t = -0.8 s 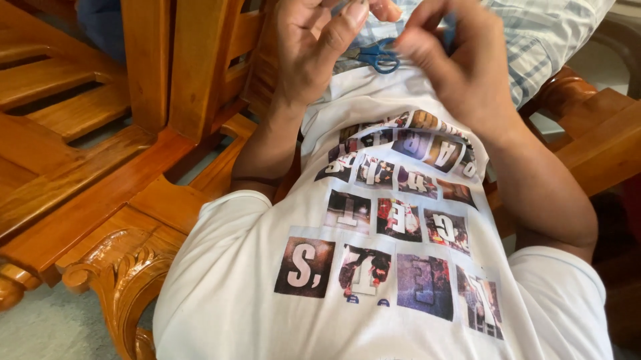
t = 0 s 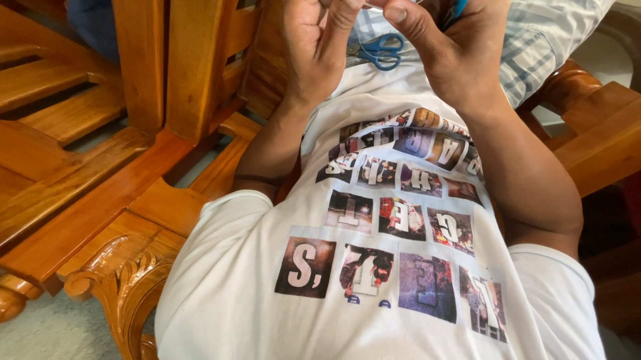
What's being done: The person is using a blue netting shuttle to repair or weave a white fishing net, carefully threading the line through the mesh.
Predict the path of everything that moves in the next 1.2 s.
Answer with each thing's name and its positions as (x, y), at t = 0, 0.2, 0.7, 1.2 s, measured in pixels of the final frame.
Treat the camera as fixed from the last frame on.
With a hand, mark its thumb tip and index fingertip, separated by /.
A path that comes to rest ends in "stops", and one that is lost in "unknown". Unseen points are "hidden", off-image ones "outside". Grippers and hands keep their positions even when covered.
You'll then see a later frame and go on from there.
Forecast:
blue netting shuttle: (460, 8) (428, 75) (375, 144) (354, 153)
left hand: (356, 4)/outside (365, 13)/outside (348, 23)/(364, 21) (364, 22)/outside
right hand: (393, 10)/(405, 11) (381, 64)/(390, 20) (365, 106)/(345, 94) (336, 119)/(317, 98)

